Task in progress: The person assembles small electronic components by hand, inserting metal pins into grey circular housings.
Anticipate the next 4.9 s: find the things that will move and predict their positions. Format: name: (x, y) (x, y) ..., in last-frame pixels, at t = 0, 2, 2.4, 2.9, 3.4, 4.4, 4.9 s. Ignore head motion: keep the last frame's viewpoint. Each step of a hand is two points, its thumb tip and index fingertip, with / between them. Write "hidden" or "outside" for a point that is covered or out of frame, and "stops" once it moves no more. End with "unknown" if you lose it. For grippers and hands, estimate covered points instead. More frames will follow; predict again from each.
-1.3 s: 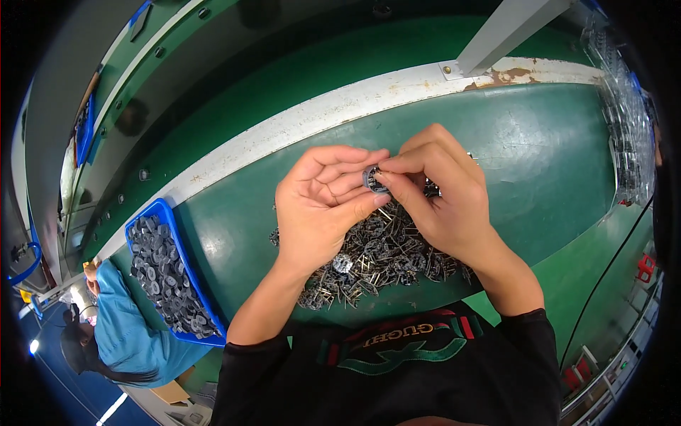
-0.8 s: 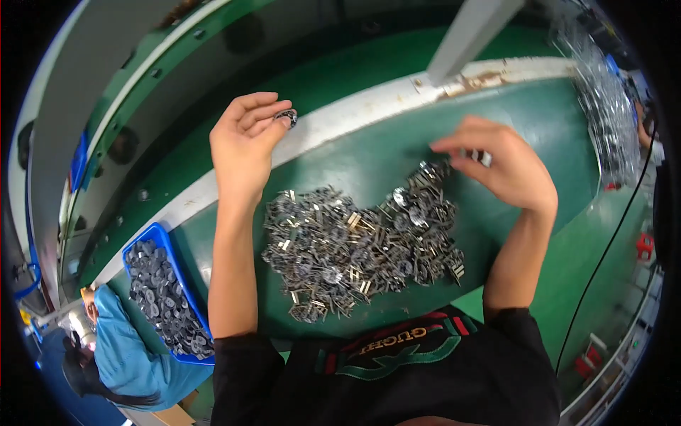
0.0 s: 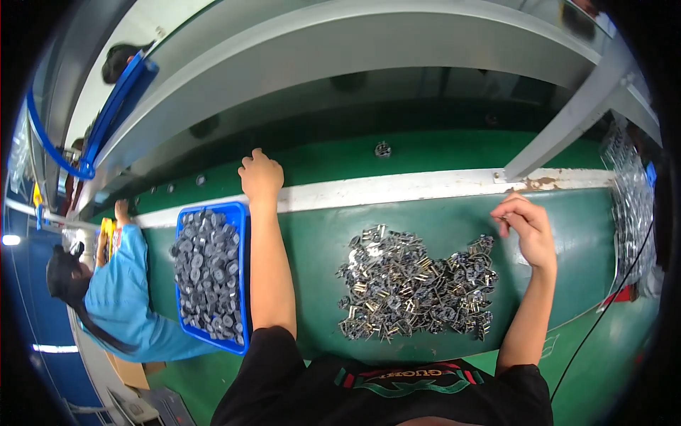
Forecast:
grey circular housing: hidden (435, 222) (449, 227) (472, 235) (461, 220) (426, 148) (426, 148)
metal pin insert: hidden (447, 236) (454, 231) (476, 234) (462, 225) (427, 144) (427, 144)
grey circular housing: hidden (425, 245) (426, 248) (444, 255) (419, 230) (373, 186) (398, 220)
left hand: (268, 162)/(259, 154) (415, 220)/(434, 217) (430, 222)/(442, 223) (447, 249)/(456, 221) (444, 221)/(451, 206) (379, 187)/(383, 167) (397, 234)/(395, 200)
right hand: (506, 219)/(494, 217) (447, 236)/(450, 226) (455, 231)/(457, 221) (470, 235)/(476, 228) (469, 229)/(471, 218) (502, 239)/(496, 217) (508, 236)/(506, 226)

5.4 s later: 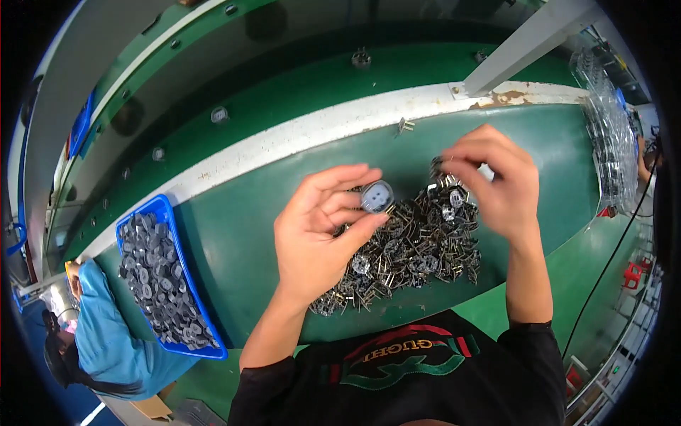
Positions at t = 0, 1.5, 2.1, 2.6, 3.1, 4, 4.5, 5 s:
grey circular housing: (376, 196) (478, 48) stops
metal pin insert: (437, 167) (478, 43) stops
grey circular housing: (219, 115) (219, 115) (387, 157) (396, 169) (276, 73) (377, 50) stops
metal pin insert: hidden (415, 124) (392, 166) (389, 178) (386, 126) (377, 47) stops
grey circular housing: (159, 154) (159, 154) (159, 154) (159, 154) (204, 139) (332, 114) (369, 145) (354, 127)
metal pin insert: hidden hidden hidden hidden hidden (383, 145) (380, 150) (341, 111)
left hand: (377, 219)/(358, 163) (281, 88)/(270, 72) (384, 183)/(384, 135) (395, 189)/(390, 134) (279, 67)/(275, 60) (338, 137)/(337, 98) (379, 168)/(380, 126) (346, 127)/(348, 109)
right hand: (447, 164)/(448, 150) (424, 131)/(427, 125) (412, 163)/(404, 145) (402, 182)/(390, 155) (384, 156)/(376, 146) (387, 145)/(378, 127) (388, 145)/(391, 133) (437, 137)/(412, 104)

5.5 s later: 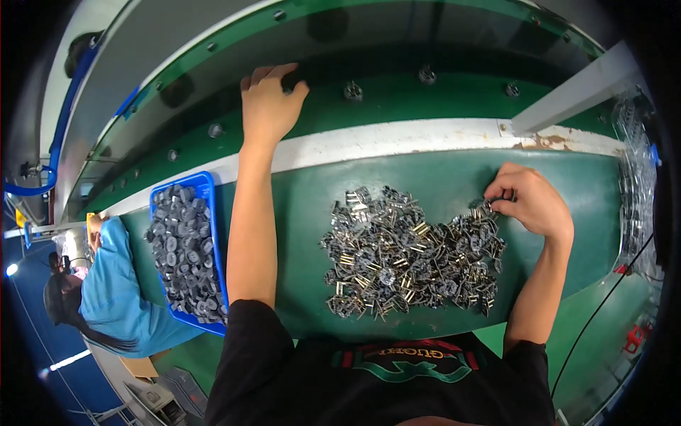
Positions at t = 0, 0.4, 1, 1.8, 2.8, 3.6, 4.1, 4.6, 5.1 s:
grey circular housing: (257, 104) (294, 92) (439, 161) (471, 182) (441, 163) (370, 79) stops
metal pin insert: hidden hidden hidden (442, 188) hidden (372, 75) stops
grey circular housing: (216, 130) (216, 130) (216, 130) (216, 130) (216, 130) (303, 100) (411, 122) (459, 174) (459, 185)
metal pin insert: hidden hidden hidden hidden hidden (478, 186) (484, 168) (465, 181) (450, 190)
left hand: (303, 84)/(294, 69) (303, 103)/(302, 82) (416, 166)/(430, 134) (434, 196)/(445, 156) (407, 161)/(416, 141) (306, 107)/(302, 91) (382, 141)/(379, 101) (431, 195)/(439, 145) (440, 207)/(453, 157)
right hand: (498, 208)/(491, 195) (489, 215)/(490, 198) (471, 195)/(472, 179) (462, 188)/(469, 176) (470, 188)/(461, 165) (489, 186)/(471, 181) (490, 178)/(483, 157) (474, 180)/(474, 168) (456, 191)/(459, 182)

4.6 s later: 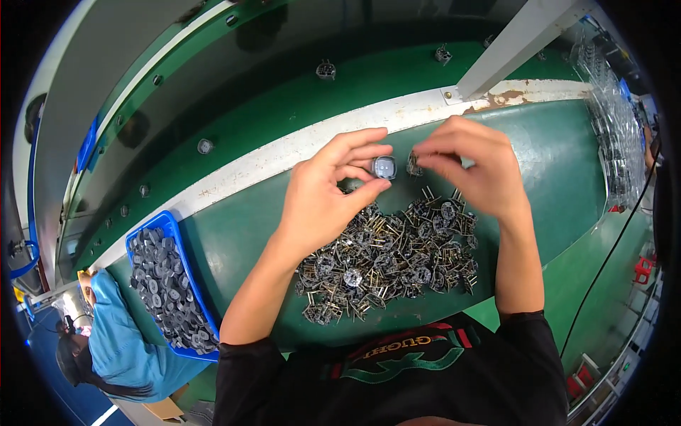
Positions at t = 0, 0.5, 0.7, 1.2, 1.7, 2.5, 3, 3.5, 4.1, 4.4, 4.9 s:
grey circular housing: (384, 167) (392, 177) (392, 167) (277, 89) (386, 57) stops
metal pin insert: (414, 165) (397, 178) (394, 169) (280, 86) (386, 54) stops
grey circular housing: (204, 146) (204, 146) (204, 146) (204, 146) (243, 119) (332, 134) (392, 164) (389, 167) (271, 105) (282, 96) (282, 96)
metal pin insert: hidden hidden hidden (407, 172) (430, 120) (437, 131) (410, 164) (394, 167) (273, 101) (282, 92) (282, 92)
grey circular housing: (144, 190) (144, 190) (144, 190) (144, 190) (144, 190) (144, 190) (144, 190) (144, 190) (144, 190) (177, 164) (236, 129)
left hand: (384, 185)/(382, 132) (395, 196)/(396, 141) (393, 186)/(388, 135) (290, 81)/(287, 67) (253, 124)/(246, 110) (350, 157)/(339, 119) (389, 187)/(386, 150) (394, 186)/(391, 148) (276, 95)/(269, 90) (229, 115)/(218, 101) (250, 134)/(248, 110)
right hand: (428, 160)/(425, 148) (408, 177)/(407, 168) (409, 170)/(402, 158) (420, 167)/(409, 157) (440, 131)/(438, 125) (442, 140)/(440, 131) (419, 164)/(420, 150) (401, 167)/(400, 157) (433, 193)/(433, 175) (437, 183)/(432, 177) (420, 149)/(420, 142)

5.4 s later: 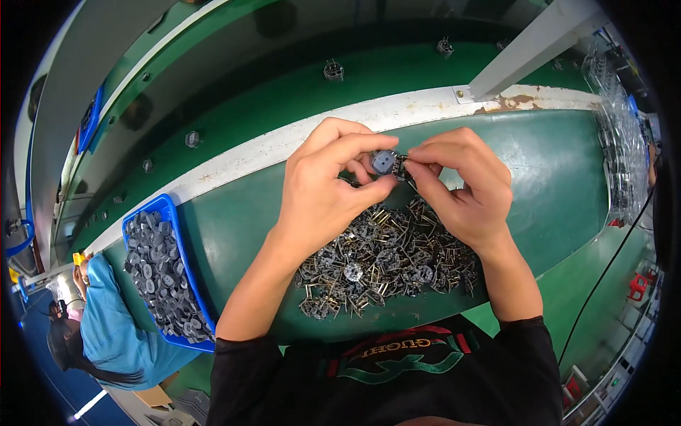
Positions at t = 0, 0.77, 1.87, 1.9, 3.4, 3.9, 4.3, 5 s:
grey circular housing: (383, 162) (407, 172) (304, 85) stops
metal pin insert: (400, 164) (402, 179) (304, 80) stops
grey circular housing: (193, 138) (193, 138) (193, 138) (193, 138) (398, 170) (304, 96) (372, 82) (372, 82)
metal pin insert: hidden hidden (423, 177) (423, 174) hidden (306, 94) (372, 77) (372, 77)
grey circular housing: (148, 165) (148, 165) (148, 165) (148, 165) (148, 165) (148, 165) (148, 165) (263, 104)
metal pin insert: hidden hidden hidden hidden hidden hidden (457, 180) (433, 134)
left hand: (384, 179)/(393, 138) (405, 196)/(399, 140) (271, 92)/(263, 76) (262, 98)/(254, 79) (394, 196)/(409, 159) (296, 93)/(299, 84) (235, 111)/(229, 94) (271, 115)/(267, 90)
right hand: (412, 162)/(415, 151) (418, 173)/(419, 158) (425, 178)/(424, 169) (427, 172)/(426, 163) (414, 180)/(404, 161) (464, 189)/(475, 179) (460, 195)/(456, 176) (443, 145)/(443, 138)

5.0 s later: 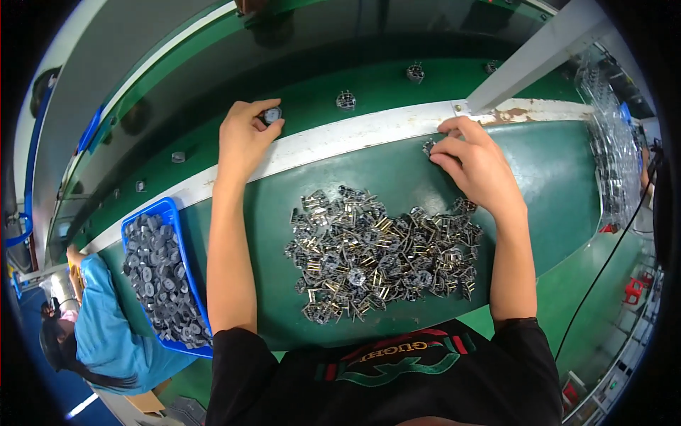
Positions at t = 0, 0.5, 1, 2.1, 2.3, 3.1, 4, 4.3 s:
grey circular housing: (271, 115) (320, 118) (406, 182) (293, 102) stops
metal pin insert: (430, 147) (415, 169) (403, 190) (292, 98) stops
grey circular housing: (178, 157) (178, 157) (178, 157) (211, 137) (217, 134) (428, 170) (439, 165) (439, 157)
metal pin insert: hidden hidden hidden (447, 194) (444, 181) (429, 180) (430, 173) (420, 160)
left hand: (275, 126)/(272, 102) (338, 137)/(314, 112) (409, 203)/(404, 167) (224, 133)/(218, 112) (225, 141)/(223, 120) (402, 185)/(424, 155) (411, 187)/(414, 163) (406, 178)/(409, 159)
right hand: (440, 158)/(440, 151) (422, 165)/(427, 157) (420, 186)/(423, 173) (457, 195)/(458, 185) (448, 182)/(450, 174) (434, 178)/(443, 138) (443, 191)/(448, 155) (429, 188)/(431, 159)

